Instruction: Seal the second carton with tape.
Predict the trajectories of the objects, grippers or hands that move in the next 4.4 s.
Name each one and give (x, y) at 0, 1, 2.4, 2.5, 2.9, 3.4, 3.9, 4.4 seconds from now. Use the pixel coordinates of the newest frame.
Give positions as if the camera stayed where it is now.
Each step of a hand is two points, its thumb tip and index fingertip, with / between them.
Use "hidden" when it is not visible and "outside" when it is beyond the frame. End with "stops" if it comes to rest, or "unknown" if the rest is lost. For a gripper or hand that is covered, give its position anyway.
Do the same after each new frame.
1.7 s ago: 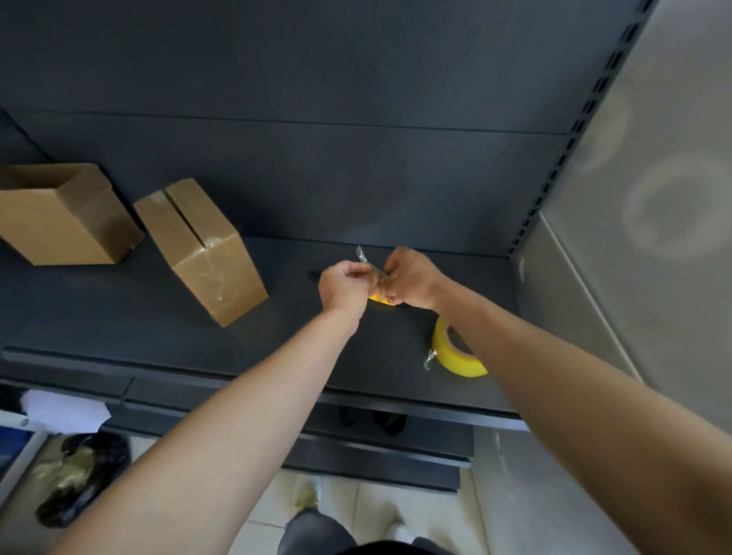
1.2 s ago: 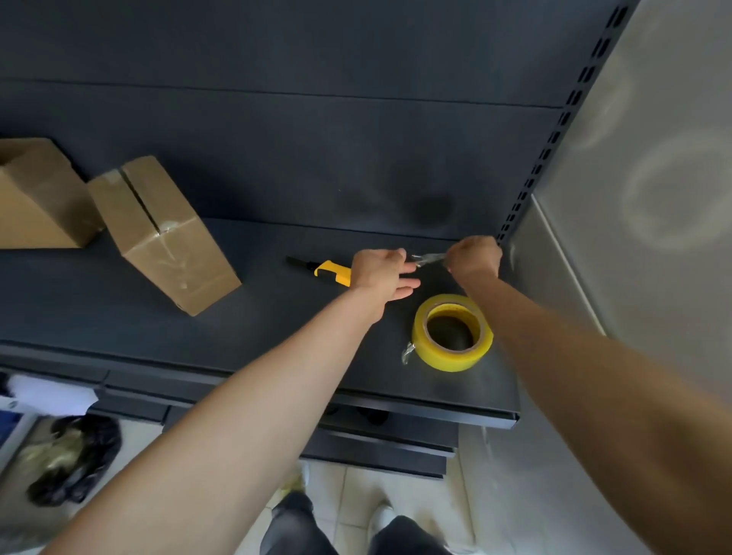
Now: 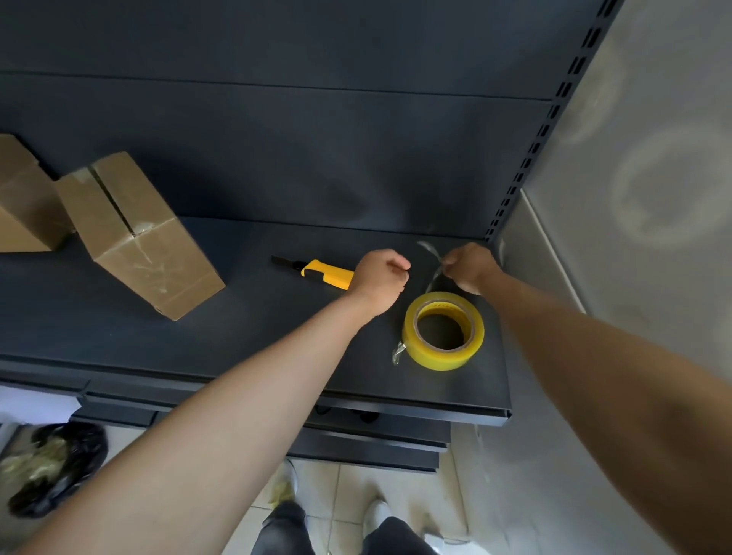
crumpled clear tape scrap: (436, 261) (407, 251) (448, 277) stops
taped brown carton: (140, 236) (140, 236) (140, 236) (140, 236) (140, 236) (140, 239) (116, 219) (15, 201)
left hand: (400, 275)/(407, 269) (406, 250)/(401, 254) (398, 264)/(396, 245) (394, 262)/(395, 245) (339, 207)/(352, 198) (89, 154)/(78, 140) (72, 127)/(64, 152) outside
right hand: (451, 260)/(448, 266) (428, 256)/(423, 244) (464, 269)/(471, 268) (468, 260)/(469, 265) (395, 215)/(387, 212) (174, 203)/(201, 235) (149, 184)/(159, 224) (85, 246)/(73, 230)

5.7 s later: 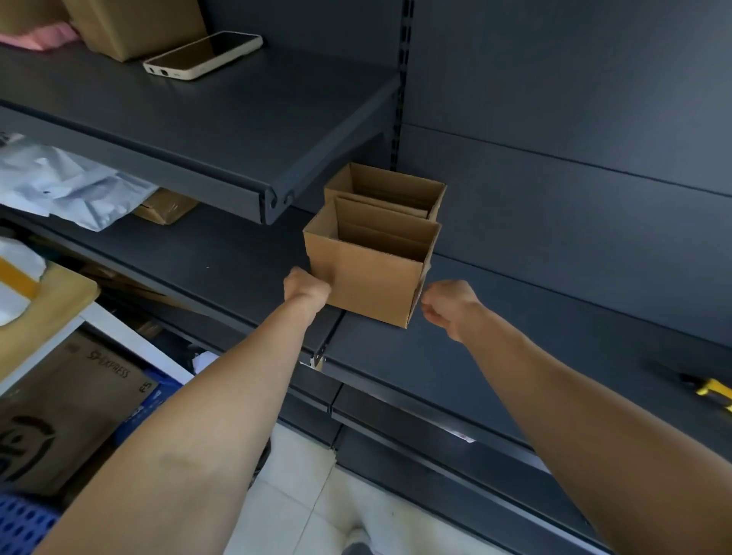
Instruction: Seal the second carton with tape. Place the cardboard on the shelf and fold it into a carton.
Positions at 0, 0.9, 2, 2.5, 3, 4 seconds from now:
foldable brown cardboard carton: hidden outside outside outside outside (722, 517)
flattened brown cardboard blank: hidden hidden outside outside outside (553, 498)
left hand: (322, 288)/(308, 279) (258, 456)/(238, 404) outside outside outside (523, 517)/(506, 494)
right hand: (432, 301)/(424, 297) (316, 415)/(312, 371) outside outside outside outside

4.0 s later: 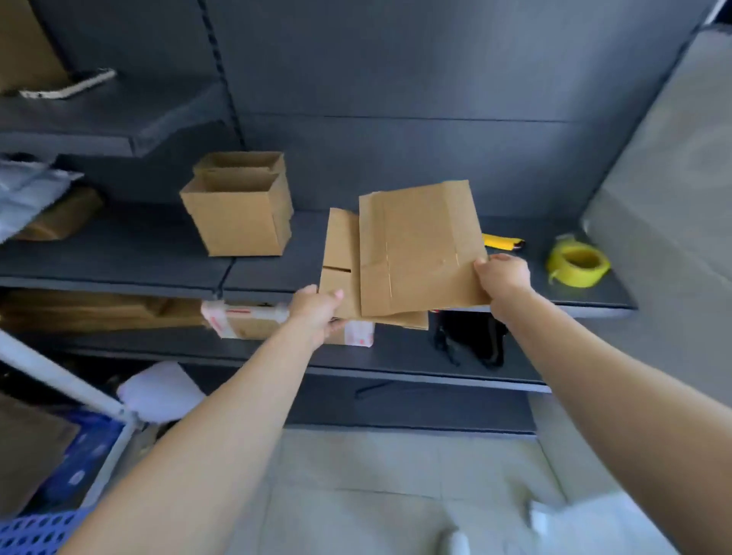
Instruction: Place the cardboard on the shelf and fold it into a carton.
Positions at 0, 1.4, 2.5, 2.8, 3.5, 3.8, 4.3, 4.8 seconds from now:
foldable brown cardboard carton: (421, 248) (521, 221) (520, 216) (514, 211) (522, 216) (529, 222) (529, 227) (536, 224)
flattened brown cardboard blank: (341, 266) (492, 236) (490, 225) stops
left hand: (339, 292)/(334, 291) (475, 222)/(471, 224) (473, 203)/(445, 195) (479, 177)/(446, 189) (488, 194)/(465, 199) (497, 189)/(477, 203) (495, 198)/(479, 201) (505, 204)/(493, 199)
right hand: (483, 257)/(483, 258) (559, 208)/(560, 211) (557, 198)/(535, 195) (533, 192)/(525, 191) (535, 192)/(534, 186) (539, 183)/(544, 184) (549, 210)/(550, 188) (550, 187)/(543, 191)

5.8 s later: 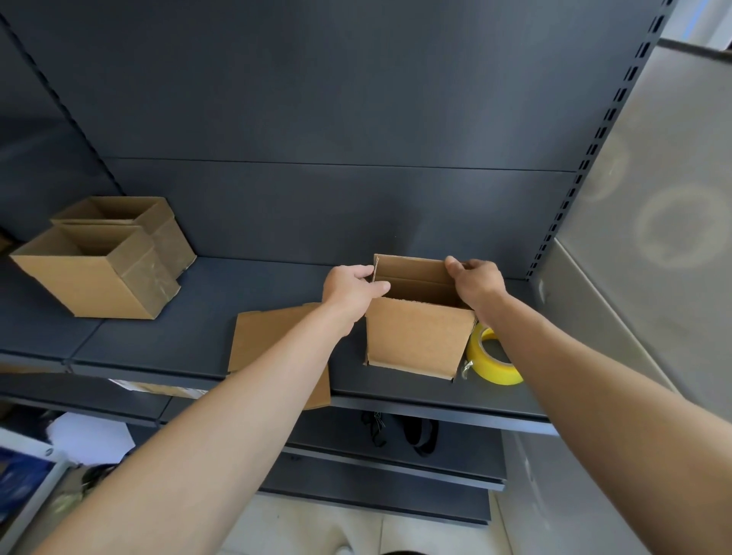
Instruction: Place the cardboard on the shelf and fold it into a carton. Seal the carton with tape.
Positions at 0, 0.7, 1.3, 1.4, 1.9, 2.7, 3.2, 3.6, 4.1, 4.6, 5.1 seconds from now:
foldable brown cardboard carton: (417, 317) (409, 323) (403, 318) (403, 317) (400, 316) (398, 318) (406, 319) (417, 322) (406, 333) (370, 319) (370, 319)
yellow tape roll: (498, 355) (498, 355) (498, 355) (498, 355) (498, 355) (498, 355) (498, 355) (504, 344) (456, 291) (415, 292) (413, 288)
left hand: (385, 285)/(371, 266) (371, 308)/(379, 285) (374, 310)/(376, 281) (376, 312)/(377, 280) (388, 295)/(377, 278) (387, 309)/(366, 271) (395, 301)/(393, 302) (392, 300)/(398, 303) (394, 302)/(400, 303) (389, 255)/(387, 284) (390, 267)/(389, 285)
right hand: (451, 254)/(462, 259) (444, 262)/(446, 271) (442, 294)/(439, 286) (439, 294)/(438, 287) (435, 305)/(435, 296) (432, 292)/(433, 294) (467, 306)/(459, 301) (502, 372)/(500, 362) (460, 266)/(467, 273) (415, 260)/(426, 264) (406, 253)/(427, 263)

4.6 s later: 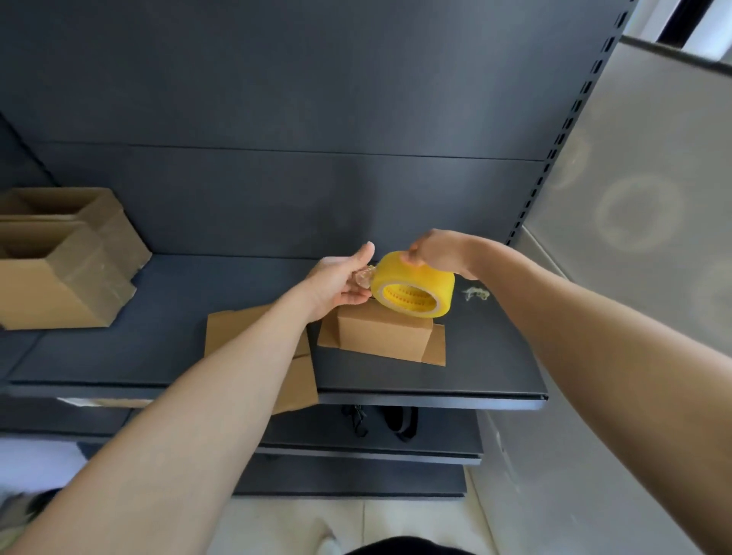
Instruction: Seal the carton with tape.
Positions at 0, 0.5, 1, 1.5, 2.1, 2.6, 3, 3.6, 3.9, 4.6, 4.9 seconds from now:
yellow tape roll: (412, 285) (409, 282) (439, 290) (404, 285) (418, 281) (441, 282) (460, 285) (483, 305) (474, 302) (467, 299) (469, 299)
left hand: (376, 247)/(374, 277) (373, 259)/(374, 277) (366, 260)/(367, 274) (349, 267)/(339, 278) (339, 285)/(330, 288) (367, 280)/(366, 284) (390, 284)/(392, 290) (378, 298)/(382, 296) (376, 296)/(381, 298) (378, 308)/(383, 314) (385, 314)/(355, 313)
right hand: (402, 252)/(410, 255) (392, 244)/(410, 254) (398, 271)/(427, 269) (362, 279)/(383, 265) (381, 264)/(414, 267) (412, 255)/(432, 268) (440, 257)/(455, 271) (440, 277)/(468, 284) (428, 276)/(459, 278) stops

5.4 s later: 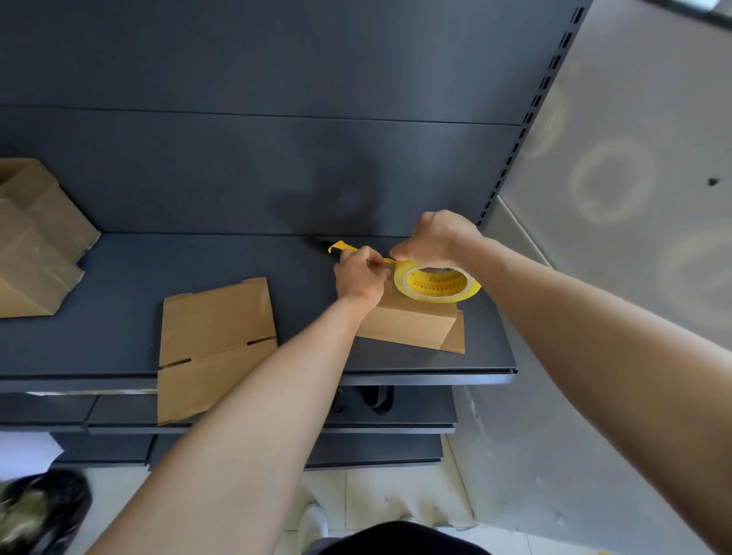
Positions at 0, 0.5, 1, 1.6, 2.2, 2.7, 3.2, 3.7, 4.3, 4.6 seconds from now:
foldable brown cardboard carton: (405, 311) (410, 305) (417, 303) (378, 284) (365, 278) (361, 271) (365, 272) (377, 260) stops
yellow tape roll: (437, 278) (500, 283) (499, 312) (424, 332) (414, 345) (399, 331) (395, 333) (393, 321) (370, 315) (351, 315)
yellow and black utility knife: (344, 247) (344, 247) (344, 247) (344, 247) (344, 247) (344, 247) (344, 247) (344, 247) (344, 247) (358, 240)
left hand: (383, 268)/(382, 264) (383, 264)/(384, 261) (384, 265)/(387, 262) (404, 270)/(374, 252) (387, 279)/(358, 241) (379, 288)/(356, 241) (375, 287)/(354, 238) (356, 287)/(362, 288) (349, 282)/(337, 289) (335, 280)/(323, 285)
right hand: (394, 249)/(425, 253) (445, 262)/(483, 261) (450, 290)/(482, 291) (396, 290)/(415, 293) (376, 308)/(396, 318) (380, 321)/(387, 322) (366, 314)/(382, 317) (380, 306)/(378, 311) (351, 260)/(353, 273) (363, 248)/(371, 245)

